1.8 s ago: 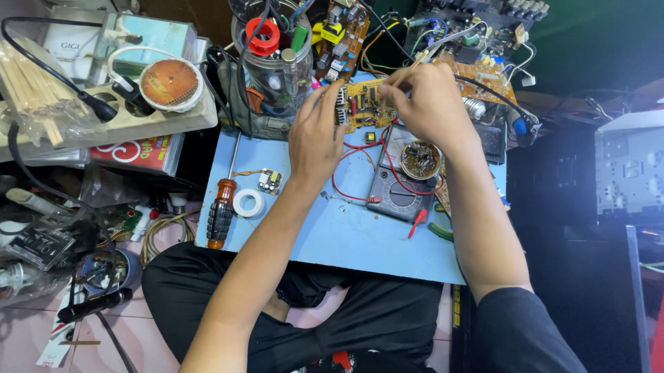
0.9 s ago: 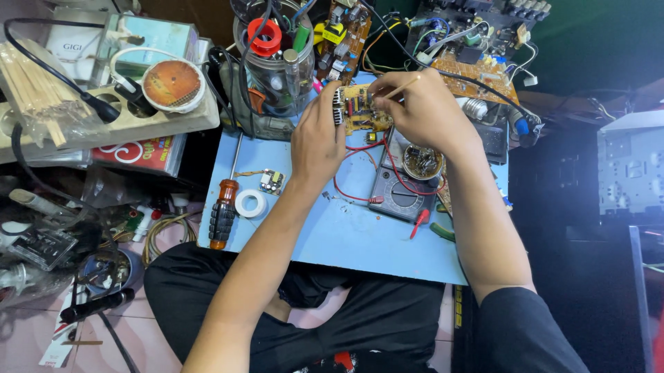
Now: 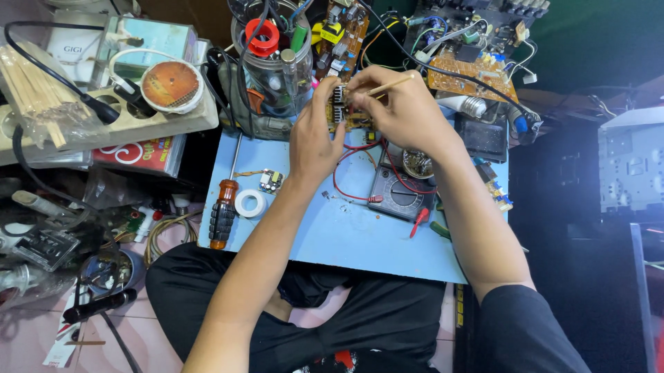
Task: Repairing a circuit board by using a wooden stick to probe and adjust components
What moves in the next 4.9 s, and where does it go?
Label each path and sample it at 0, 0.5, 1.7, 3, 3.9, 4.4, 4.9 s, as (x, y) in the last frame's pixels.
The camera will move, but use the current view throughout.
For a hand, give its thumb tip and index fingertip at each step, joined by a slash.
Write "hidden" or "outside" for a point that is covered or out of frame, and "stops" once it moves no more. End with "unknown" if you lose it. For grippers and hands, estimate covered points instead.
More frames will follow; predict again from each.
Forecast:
yellow circuit board with heat sinks: (355, 110) (353, 110) (356, 107) (363, 105) (368, 103) (364, 109) (365, 108)
thin wooden stick: (384, 88) (380, 86) (396, 69) (396, 74) (403, 68) (392, 72) (391, 74)
left hand: (339, 124)/(334, 79) (341, 126)/(333, 78) (342, 126)/(332, 77) (347, 120)/(338, 65) (348, 117)/(343, 85) (349, 123)/(340, 89) (349, 122)/(341, 92)
right hand: (356, 98)/(350, 93) (357, 89)/(352, 93) (359, 75)/(359, 88) (365, 76)/(359, 81) (375, 64)/(371, 74) (366, 73)/(367, 90) (363, 78)/(367, 97)

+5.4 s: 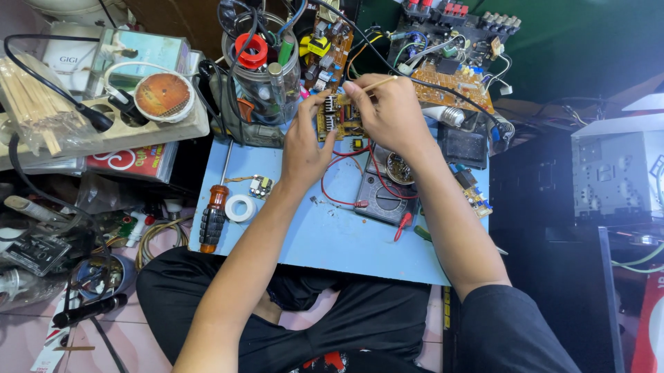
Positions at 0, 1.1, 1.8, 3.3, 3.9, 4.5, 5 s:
thin wooden stick: (371, 86) (373, 86) (384, 76) (382, 75) (380, 82) (377, 83) (373, 86)
right hand: (347, 81)/(346, 99) (349, 79)/(350, 95) (356, 77)/(362, 110) (357, 76)/(356, 87) (359, 89)/(357, 97) (358, 97)/(355, 98) (354, 99)/(362, 115)

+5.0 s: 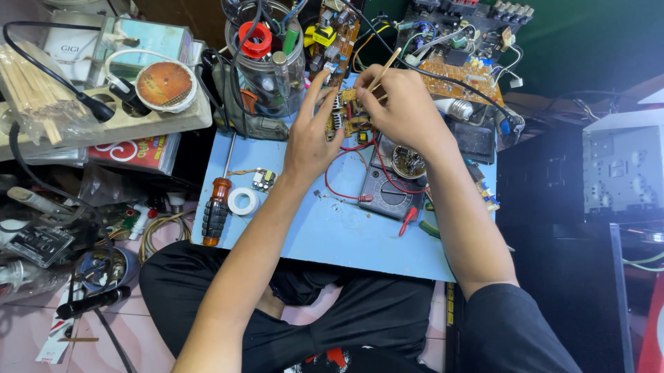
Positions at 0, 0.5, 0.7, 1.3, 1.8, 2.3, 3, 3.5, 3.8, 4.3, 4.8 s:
thin wooden stick: (380, 76) (394, 63) (387, 63) (381, 66) (380, 62) (372, 67) (378, 66) (378, 63) (379, 63) (377, 64) (372, 67)
right hand: (360, 90)/(367, 107) (370, 69)/(366, 81) (364, 79)/(367, 89) (351, 78)/(355, 94) (348, 75)/(358, 85) (345, 82)/(360, 98) (345, 79)/(356, 95) (348, 81)/(360, 97) (349, 77)/(358, 91) (347, 77)/(356, 95) (348, 83)/(357, 96)

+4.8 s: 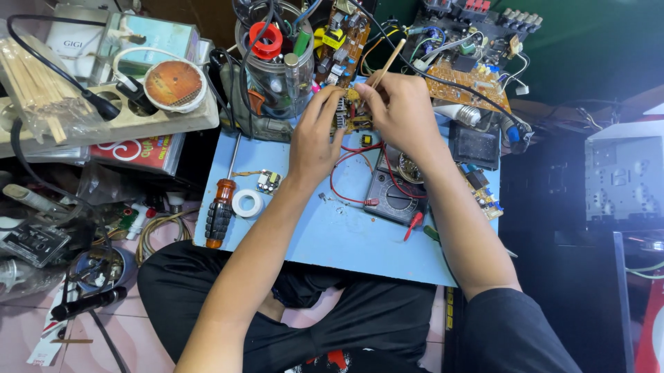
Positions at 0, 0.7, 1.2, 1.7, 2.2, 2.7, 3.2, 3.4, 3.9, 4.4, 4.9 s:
right hand: (359, 86)/(367, 99) (367, 71)/(367, 83) (367, 78)/(367, 92) (364, 76)/(367, 90) (362, 86)/(363, 98) (360, 79)/(365, 90) (363, 78)/(364, 102) (363, 83)/(367, 103) (360, 84)/(366, 107) (366, 76)/(362, 93) (361, 83)/(362, 98)

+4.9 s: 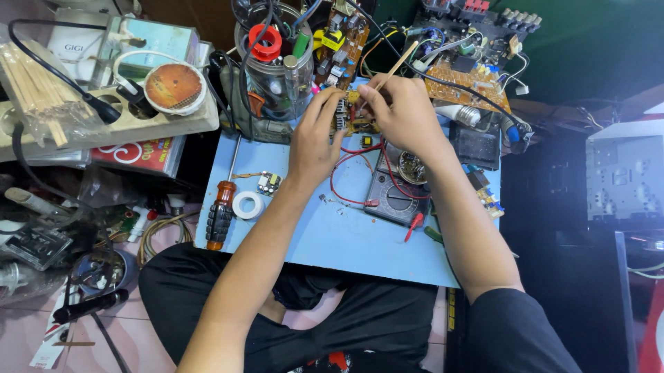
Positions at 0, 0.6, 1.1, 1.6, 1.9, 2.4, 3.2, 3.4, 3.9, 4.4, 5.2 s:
thin wooden stick: (389, 75) (386, 74) (396, 68) (397, 68) (396, 67) (395, 68) (395, 68) (394, 67) (390, 69) (377, 82) (383, 67)
right hand: (360, 84)/(361, 100) (358, 90)/(362, 103) (362, 79)/(361, 95) (359, 80)/(358, 95) (363, 76)/(363, 94) (362, 77)/(361, 94) (363, 76)/(360, 91) (362, 76)/(363, 96) (363, 78)/(369, 94) (352, 90)/(352, 103) (355, 106)/(365, 102)

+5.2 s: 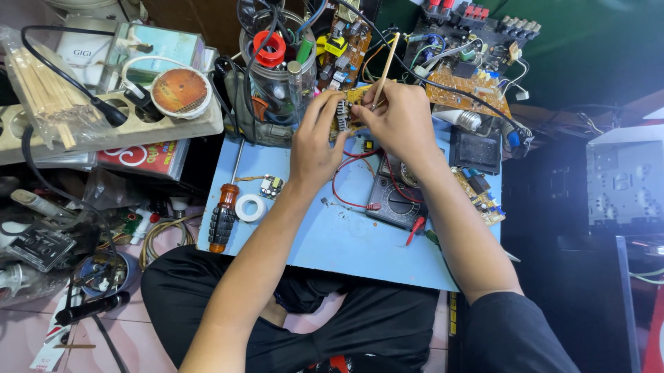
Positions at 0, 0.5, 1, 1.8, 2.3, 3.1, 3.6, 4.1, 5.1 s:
thin wooden stick: (385, 73) (376, 78) (365, 98) (353, 99) (352, 98) (366, 85) (373, 81) (388, 67) (366, 90)
left hand: (345, 128)/(343, 95) (349, 125)/(347, 91) (345, 123)/(341, 80) (345, 127)/(337, 87) (347, 130)/(341, 91) (351, 128)/(347, 93) (353, 128)/(351, 96) (354, 127)/(352, 96) (348, 130)/(346, 96)

